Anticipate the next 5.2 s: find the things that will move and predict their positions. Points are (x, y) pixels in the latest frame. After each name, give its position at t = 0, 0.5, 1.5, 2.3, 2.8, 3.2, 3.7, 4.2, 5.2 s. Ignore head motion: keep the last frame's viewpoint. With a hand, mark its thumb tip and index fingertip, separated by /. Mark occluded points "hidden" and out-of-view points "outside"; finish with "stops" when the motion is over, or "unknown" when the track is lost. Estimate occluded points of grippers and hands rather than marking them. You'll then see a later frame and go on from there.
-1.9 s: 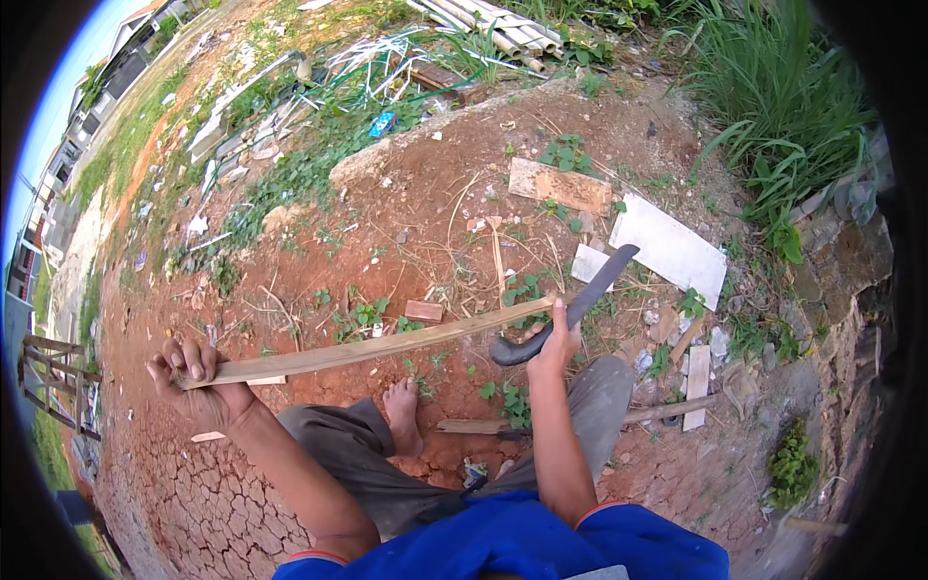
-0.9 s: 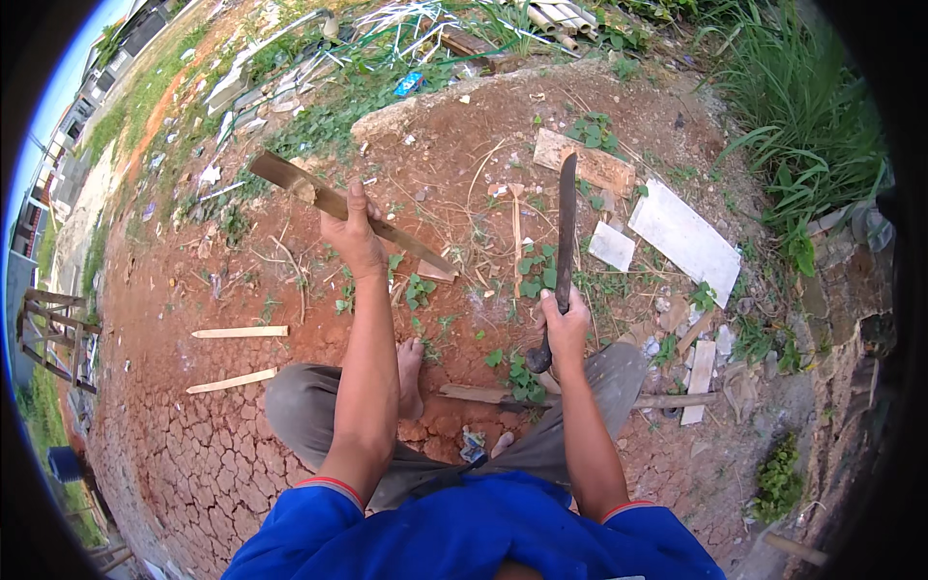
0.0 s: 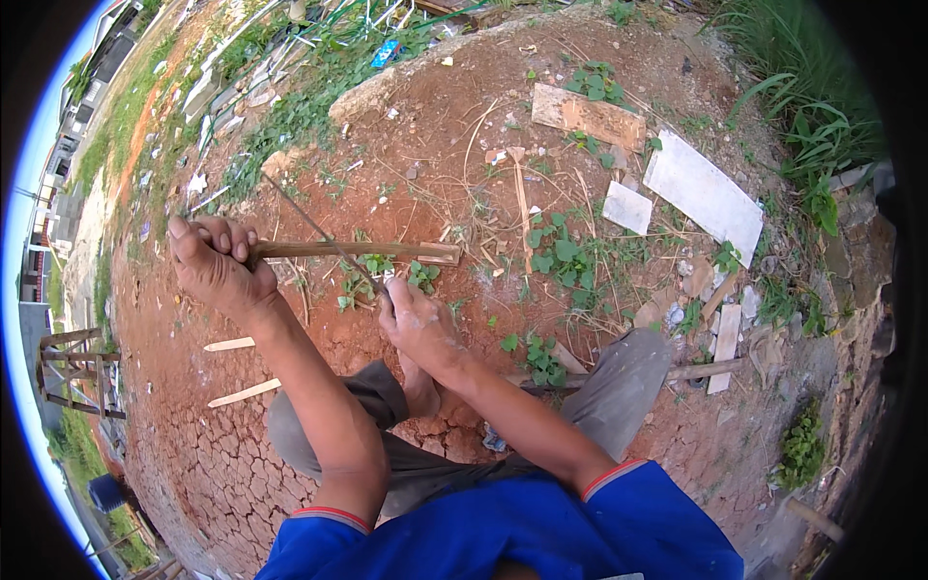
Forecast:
long bamboo strip: (341, 248) (333, 247) (312, 260) (314, 243) (317, 259) (318, 263) (323, 249) (317, 255) (310, 264)
dark machete: (336, 246) (373, 250) (429, 255) (358, 243) (364, 248) (371, 255) (376, 248) (405, 259) (448, 274)
left hand: (175, 226)/(199, 241) (158, 237)/(183, 247) (160, 298)/(197, 267) (170, 227)/(204, 231) (147, 264)/(183, 264) (139, 270)/(174, 273) (145, 256)/(180, 260) (145, 250)/(173, 253) (143, 272)/(168, 268)
right hand: (389, 308)/(396, 292) (452, 303)/(460, 289) (449, 301)/(458, 282) (397, 303)/(405, 287) (410, 300)/(416, 283) (400, 302)/(409, 292) (412, 296)/(421, 283) (394, 311)/(399, 300) (483, 311)/(489, 302)

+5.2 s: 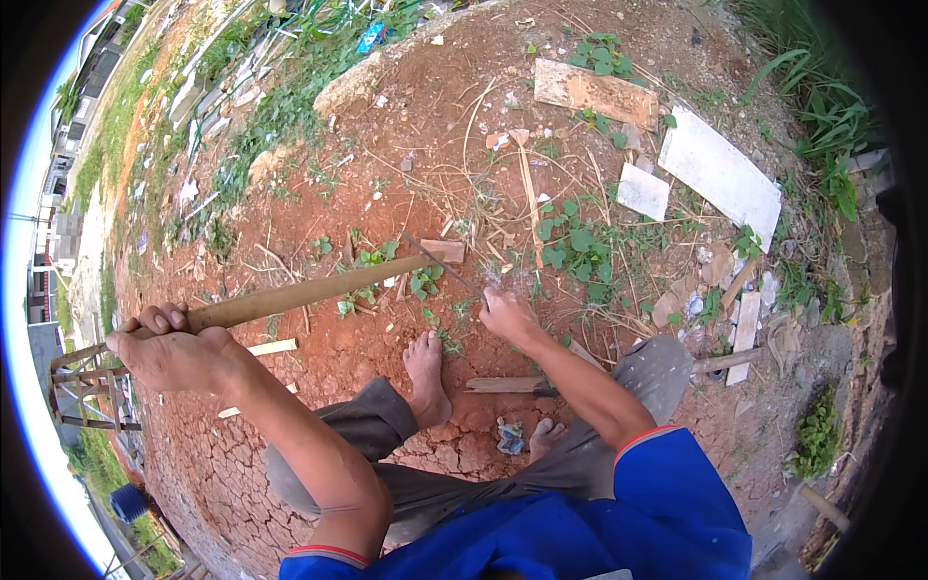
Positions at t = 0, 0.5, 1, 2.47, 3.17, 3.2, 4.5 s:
long bamboo strip: (290, 296) (419, 265) (421, 227) (290, 286) (296, 292) (295, 293) (293, 213)
dark machete: (452, 273) (612, 213) (464, 114) (386, 267) (407, 271) (409, 271) (455, 248)
left hand: (113, 333)/(137, 323) (201, 350)/(213, 350) (387, 210)/(375, 152) (222, 312)/(258, 267) (210, 350)/(239, 297) (208, 350)/(238, 298) (198, 176)/(215, 185)
right hand: (492, 311)/(498, 299) (587, 217)/(577, 211) (463, 217)/(469, 134) (444, 318)/(450, 293) (453, 309)/(459, 291) (461, 305)/(469, 288) (477, 295)/(488, 278)

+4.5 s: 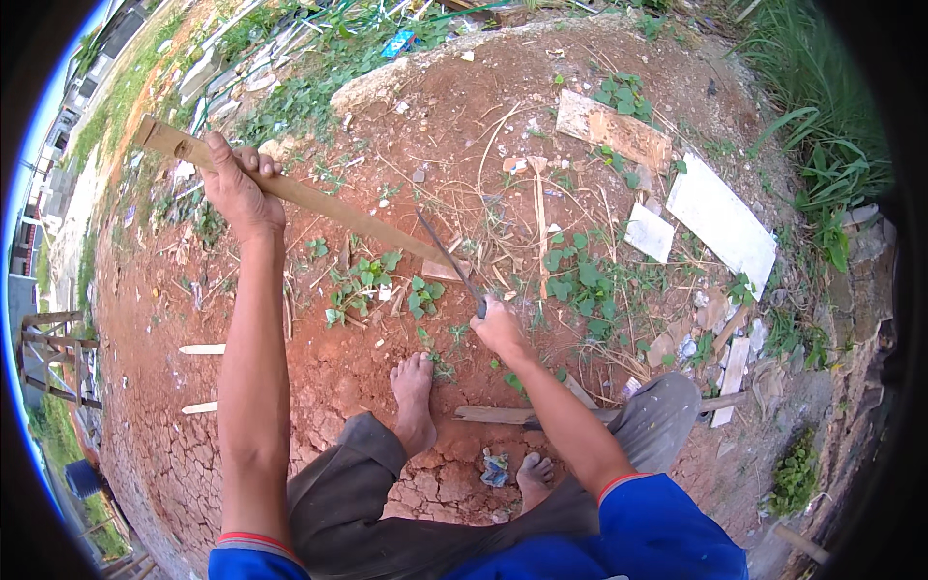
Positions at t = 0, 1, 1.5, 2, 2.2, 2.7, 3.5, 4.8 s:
long bamboo strip: (307, 197) (287, 244) (296, 231) (297, 236) (297, 236) (299, 238) (298, 239) (300, 226)
dark machete: (458, 268) (461, 270) (473, 274) (450, 241) (468, 236) (469, 273) (465, 272) (449, 222)
left hand: (211, 132)/(226, 150) (190, 204)/(202, 223) (195, 185)/(203, 204) (195, 194)/(203, 214) (194, 193)/(201, 212) (195, 197)/(200, 217) (184, 208)/(196, 211) (181, 212)/(215, 181)
right hand: (477, 319)/(489, 303) (469, 307)/(477, 294) (479, 306)/(484, 298) (476, 302)/(484, 290) (476, 296)/(485, 278) (475, 310)/(482, 308) (481, 316)/(491, 306) (463, 296)/(474, 281)

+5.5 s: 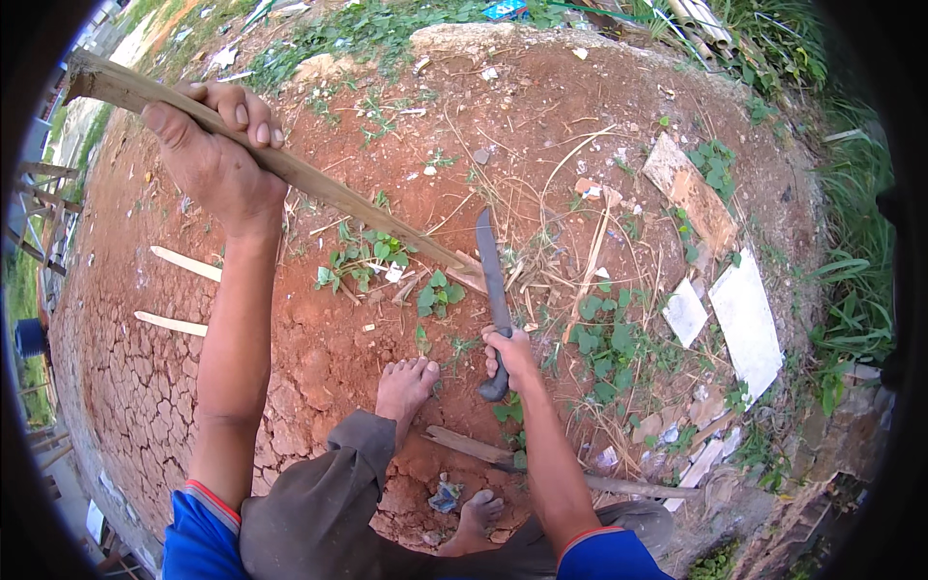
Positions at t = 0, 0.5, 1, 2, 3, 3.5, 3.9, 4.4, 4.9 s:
long bamboo strip: (307, 178) (301, 185) (296, 195) (312, 228) (150, 143) (273, 139) (316, 210) stops
dark machete: (497, 294) (485, 279) (500, 242) (526, 274) (583, 162) (556, 314) (409, 254) (491, 300) (471, 280)
left hand: (143, 121)/(208, 91) (141, 135)/(201, 107) (135, 154)/(188, 128) (170, 186)/(198, 181) unknown
right hand: (477, 331)/(479, 326) (483, 333)/(491, 328) (496, 324)/(508, 315) (507, 326)/(510, 324) (522, 249)/(537, 223) (530, 369)/(533, 380) (423, 338)/(442, 309) (491, 347)/(502, 342) (463, 339)/(482, 325)

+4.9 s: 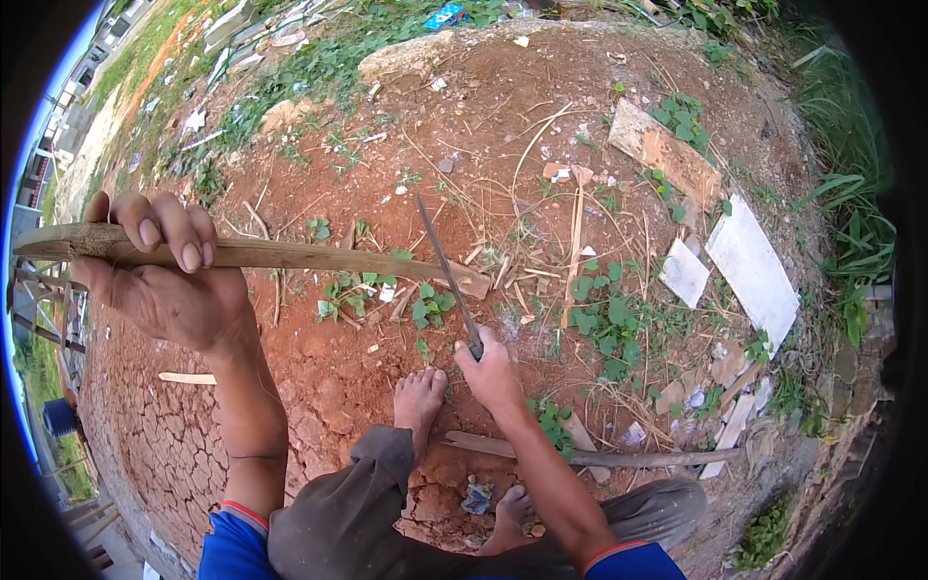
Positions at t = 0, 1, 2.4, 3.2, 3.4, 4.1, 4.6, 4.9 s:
long bamboo strip: (268, 254) (279, 277) (272, 306) (294, 303) (290, 290) (279, 224) (289, 252) (294, 228)
dark machete: (454, 286) (334, 295) (439, 309) (469, 292) (475, 302) (447, 273) (472, 280) (488, 293)
left hand: (73, 287)/(100, 191) (80, 289)/(106, 237) (82, 357)/(106, 287) (82, 365)/(114, 295) (73, 361)/(101, 277) (88, 213)/(149, 128) (94, 271)/(147, 175) (108, 183)/(144, 145)
right hand: (456, 343)/(474, 326) (401, 368)/(410, 335) (460, 358)/(468, 340) (484, 331)/(498, 317) (478, 344)/(490, 329) (473, 327)/(488, 313) (496, 331)/(507, 316) (500, 340)/(510, 331)

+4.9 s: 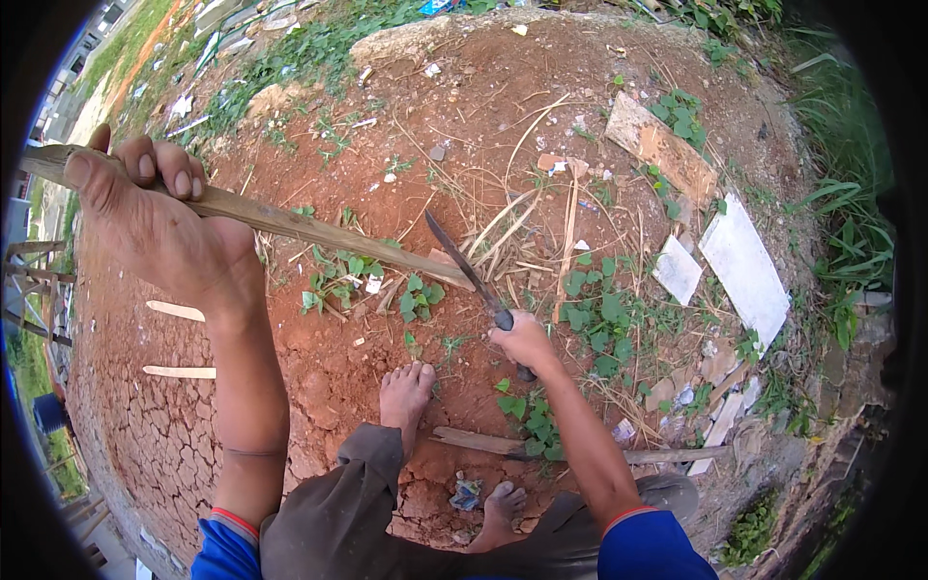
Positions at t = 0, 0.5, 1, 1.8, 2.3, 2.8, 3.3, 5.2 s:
long bamboo strip: (276, 219) (277, 202) (276, 197) (288, 223) (274, 222) (269, 237) (330, 269) (159, 481)
dark machete: (478, 286) (481, 290) (472, 283) (478, 237) (460, 269) (482, 273) (583, 211) (587, 350)
left hand: (73, 175)/(116, 130) (114, 123)/(141, 122) (116, 124)/(144, 119) (128, 173)/(148, 175) (98, 203)/(128, 154) (83, 225)/(121, 200) (179, 266)/(201, 251) unknown
right hand: (490, 335)/(500, 325) (487, 344)/(493, 338) (498, 331)/(510, 320) (503, 307)/(513, 289) (482, 332)/(497, 308) (502, 349)/(516, 328) (557, 294)/(578, 274) (573, 401)/(580, 383)

